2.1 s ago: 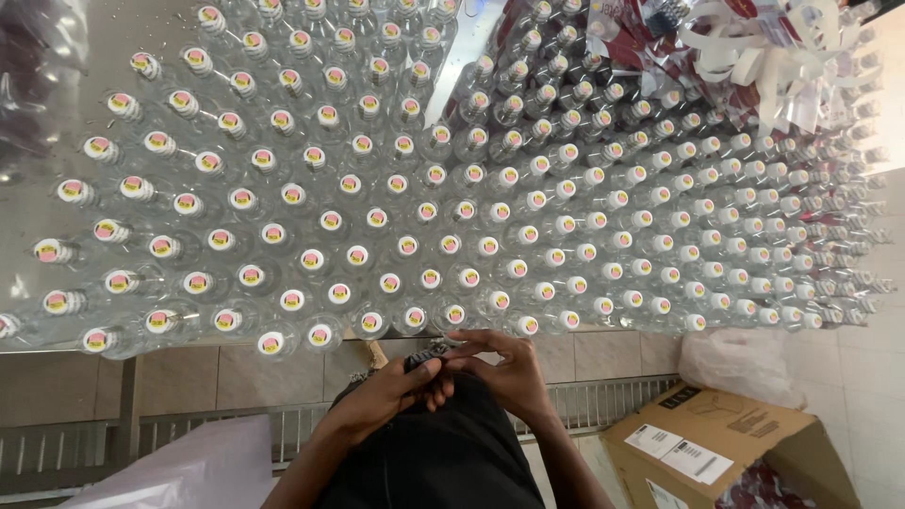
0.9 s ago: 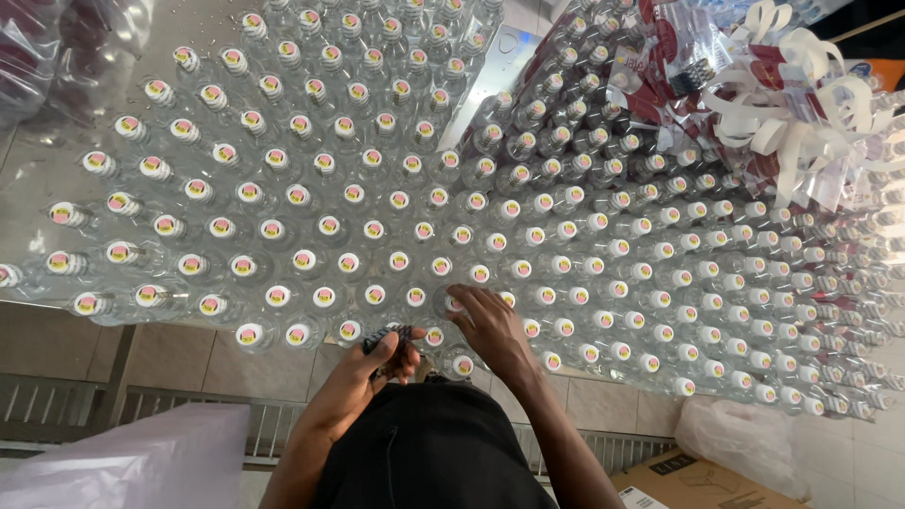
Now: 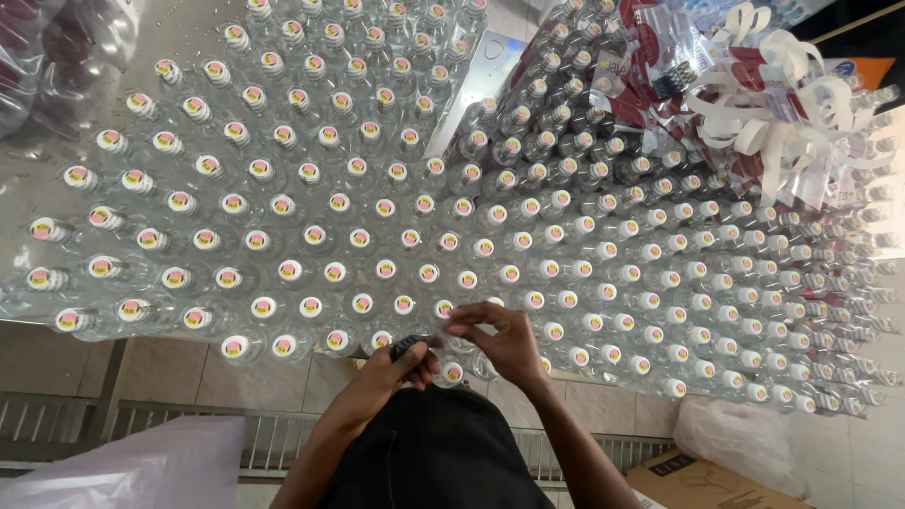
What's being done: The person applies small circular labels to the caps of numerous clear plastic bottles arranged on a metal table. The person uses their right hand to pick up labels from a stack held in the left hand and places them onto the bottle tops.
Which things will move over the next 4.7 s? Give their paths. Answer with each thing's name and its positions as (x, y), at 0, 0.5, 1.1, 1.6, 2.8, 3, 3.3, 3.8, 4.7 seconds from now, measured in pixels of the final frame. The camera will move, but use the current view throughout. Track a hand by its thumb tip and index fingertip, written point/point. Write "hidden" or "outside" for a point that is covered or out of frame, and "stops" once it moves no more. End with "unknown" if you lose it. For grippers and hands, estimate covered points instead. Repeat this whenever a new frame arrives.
stack of clear cap seals with black print: (407, 348) (373, 337) (396, 335) (432, 340) (403, 332) (415, 330) (436, 334) (414, 329) (406, 329)
clear plastic cap seal: (443, 335) (467, 279) (469, 279) hidden hidden hidden hidden hidden hidden
left hand: (424, 344)/(440, 360) (386, 329)/(413, 326) (408, 327)/(438, 324) (447, 336)/(463, 363) (414, 326)/(442, 322) (427, 325)/(455, 323) (452, 330)/(472, 345) (428, 321)/(455, 322) (418, 319)/(450, 318)
right hand: (450, 330)/(451, 316) (469, 287)/(469, 269) (462, 300)/(467, 283) (462, 329)/(460, 319) (480, 261)/(487, 250) (468, 292)/(475, 266) (457, 331)/(464, 319) (505, 200)/(506, 183) (495, 224)/(502, 216)

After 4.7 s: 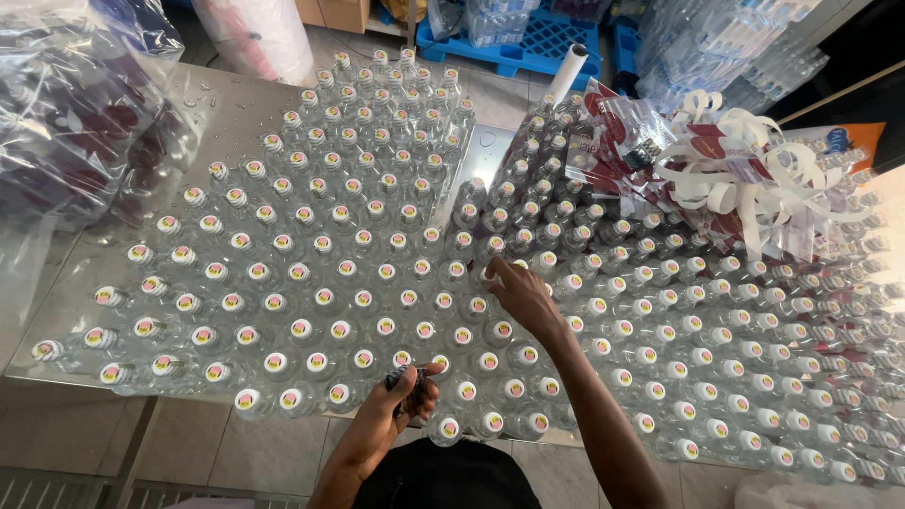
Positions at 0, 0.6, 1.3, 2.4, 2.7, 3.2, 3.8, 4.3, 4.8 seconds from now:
stack of clear cap seals with black print: (400, 379) (424, 391) (404, 397) (425, 386) (430, 393) (423, 392) (455, 403) (470, 409) (452, 412)
clear plastic cap seal: hidden hidden hidden hidden hidden (529, 268) (550, 256) (548, 257) hidden
left hand: (410, 368)/(442, 369) (439, 388)/(456, 408) (411, 385)/(439, 385) (440, 383)/(462, 399) (448, 386)/(465, 408) (430, 383)/(458, 381) (461, 390)/(482, 387) (478, 395)/(500, 393) (462, 401)/(485, 394)
right hand: (486, 284)/(491, 277) (444, 387)/(451, 375) (532, 252)/(532, 240) (444, 387)/(439, 376) (458, 386)/(456, 367) (537, 273)/(530, 270) (552, 263)/(558, 259) (553, 265)/(556, 258) (546, 286)/(550, 266)

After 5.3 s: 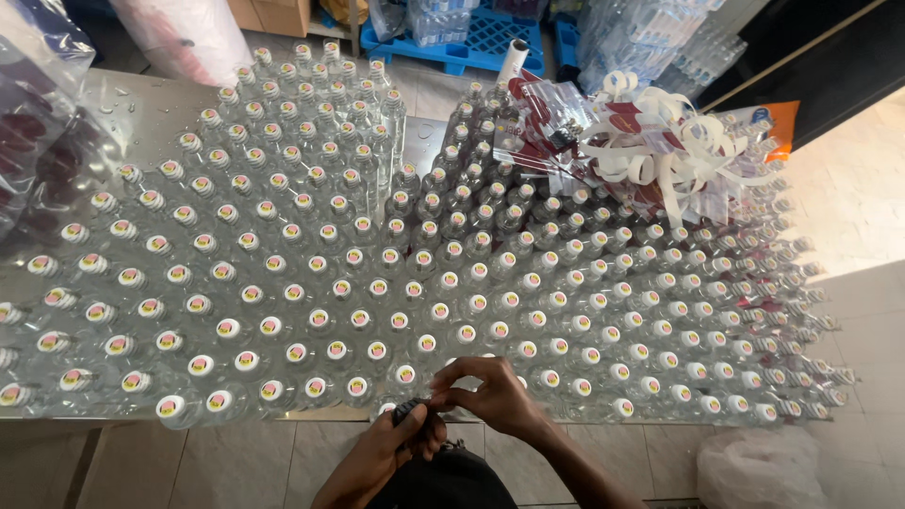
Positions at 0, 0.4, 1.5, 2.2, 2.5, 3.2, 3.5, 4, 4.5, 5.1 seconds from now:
stack of clear cap seals with black print: (409, 411) (378, 412) (436, 394) (463, 396) (430, 392) (413, 399) (410, 399) (445, 397) (432, 394) (391, 390)
clear plastic cap seal: hidden (499, 264) (521, 256) hidden hidden hidden hidden hidden hidden hidden
clear plastic cap seal: hidden hidden hidden hidden (479, 308) (484, 268) (485, 267) (493, 269) hidden hidden
clear plastic cap seal: hidden hidden hidden hidden hidden hidden hidden hidden (456, 371) (450, 278)
left hand: (423, 405)/(442, 432) (388, 403)/(418, 399) (442, 382)/(465, 374) (475, 388)/(494, 413) (435, 382)/(458, 371) (418, 390)/(442, 380) (416, 390)/(440, 379) (458, 387)/(478, 396) (443, 384)/(471, 382) (392, 390)/(419, 379)
right hand: (432, 399)/(434, 389) (503, 274)/(500, 262) (514, 285)/(512, 262) (488, 381)/(485, 376) (483, 308)/(478, 301) (480, 277)/(484, 270) (481, 276)/(486, 273) (462, 389)/(456, 375) (453, 366)/(447, 352) (453, 280)/(445, 270)

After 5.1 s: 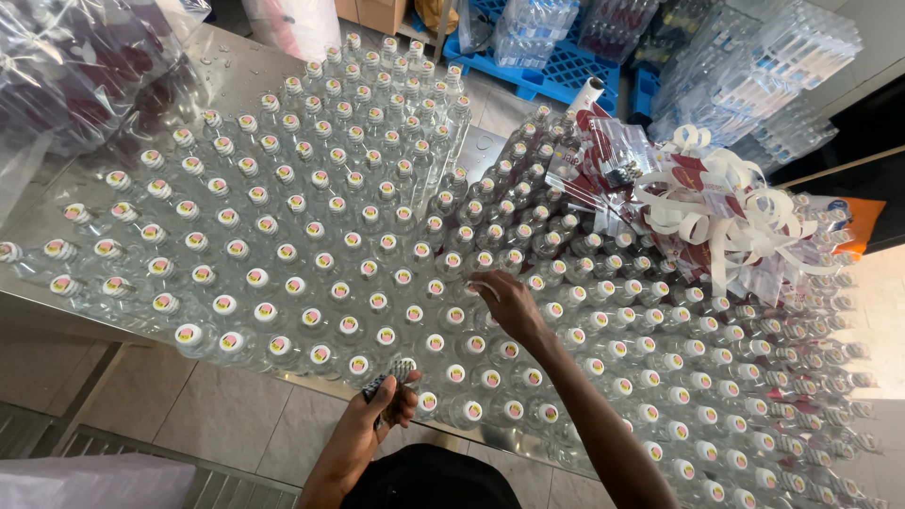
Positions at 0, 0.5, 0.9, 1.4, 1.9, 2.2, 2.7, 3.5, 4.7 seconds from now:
stack of clear cap seals with black print: (387, 379) (384, 379) (379, 384) (388, 379) (403, 406) (387, 400) (355, 401) (365, 408) (503, 457)
clear plastic cap seal: hidden hidden hidden hidden hidden (436, 356) (458, 315) (457, 311) hidden
left hand: (388, 379)/(417, 376) (386, 377)/(416, 374) (381, 381)/(411, 375) (390, 379)/(420, 376) (418, 399)/(434, 421) (395, 395)/(424, 398) (359, 394)/(388, 399) (377, 402)/(400, 408) (516, 454)/(531, 461)
right hand: (475, 289)/(470, 278) (481, 282)/(474, 269) (470, 299)/(466, 282) (465, 307)/(463, 285) (432, 395)/(428, 378) (448, 351)/(445, 336) (454, 326)/(456, 310) (452, 325)/(455, 306) outside

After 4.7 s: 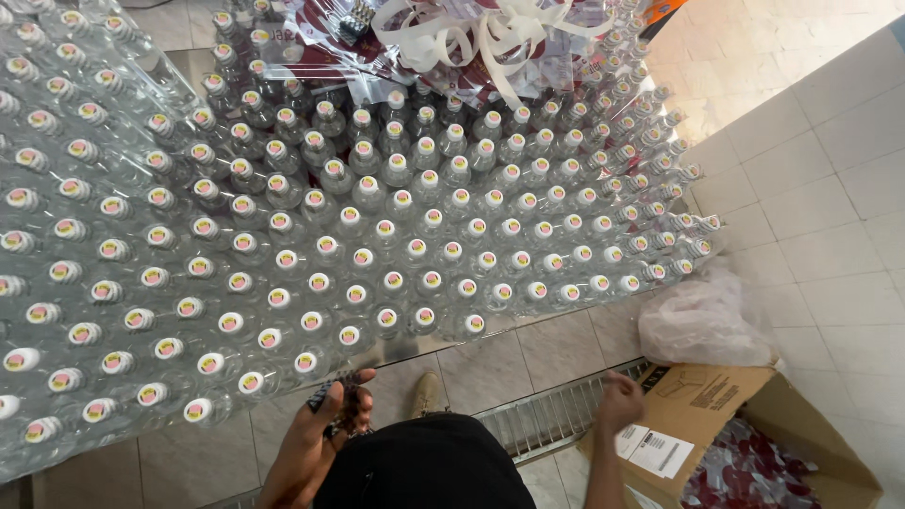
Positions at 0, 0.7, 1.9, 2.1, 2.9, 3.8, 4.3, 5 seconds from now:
stack of clear cap seals with black print: (330, 392) (311, 411) (111, 450) (115, 446) (151, 444) (96, 455) (104, 449) (143, 454)
clear plastic cap seal: hidden hidden (190, 325) (206, 322) (157, 339) hidden hidden hidden
clear plastic cap seal: hidden hidden hidden hidden hidden (189, 367) (171, 372) (171, 372)
left hand: (335, 384)/(370, 375) (319, 403)/(349, 430) (99, 444)/(165, 419) (104, 439)/(172, 411) (158, 437)/(201, 452) (84, 456)/(153, 424) (96, 446)/(164, 421) (144, 448)/(200, 432)
right hand: (610, 372)/(614, 374) (331, 413)/(324, 370) (202, 330)/(194, 315) (217, 335)/(215, 315) (158, 439)/(159, 418) (191, 384)/(194, 363) (175, 393)/(166, 364) (176, 413)/(171, 392)

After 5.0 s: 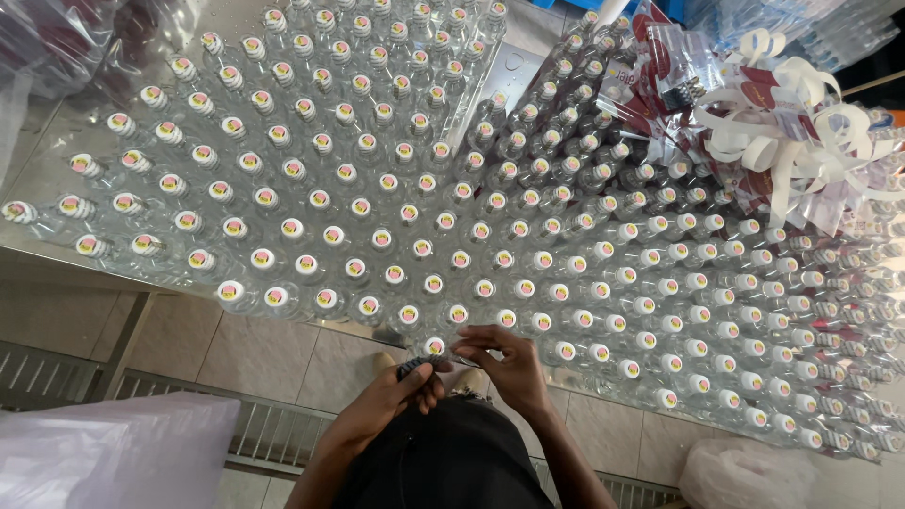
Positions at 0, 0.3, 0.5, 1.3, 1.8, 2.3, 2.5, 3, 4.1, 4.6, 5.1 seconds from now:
stack of clear cap seals with black print: (414, 368) (362, 353) (355, 355) (372, 357) (376, 361) (419, 391) (421, 384) (424, 375) (413, 362) (419, 363) (432, 368)
clear plastic cap seal: (450, 356) (435, 344) stops
clear plastic cap seal: hidden hidden hidden hidden hidden hidden (449, 383) (463, 371) (479, 351) stops
left hand: (429, 366)/(453, 372) (375, 349)/(403, 347) (365, 352)/(395, 348) (383, 354)/(413, 356) (386, 357)/(416, 359) (439, 394)/(443, 422) (440, 384)/(447, 417) (441, 372)/(467, 374) (429, 359)/(452, 365) (437, 361)/(459, 368) (449, 364)/(470, 373)
right hand: (460, 351)/(459, 331) (438, 341)/(435, 324) (437, 353)/(433, 343) (433, 358)/(433, 344) (427, 371)/(429, 344) (438, 389)/(438, 373) (462, 377)/(467, 355) (480, 366)/(482, 344) (476, 360)/(485, 352) (473, 359)/(479, 330) (472, 358)/(476, 331)

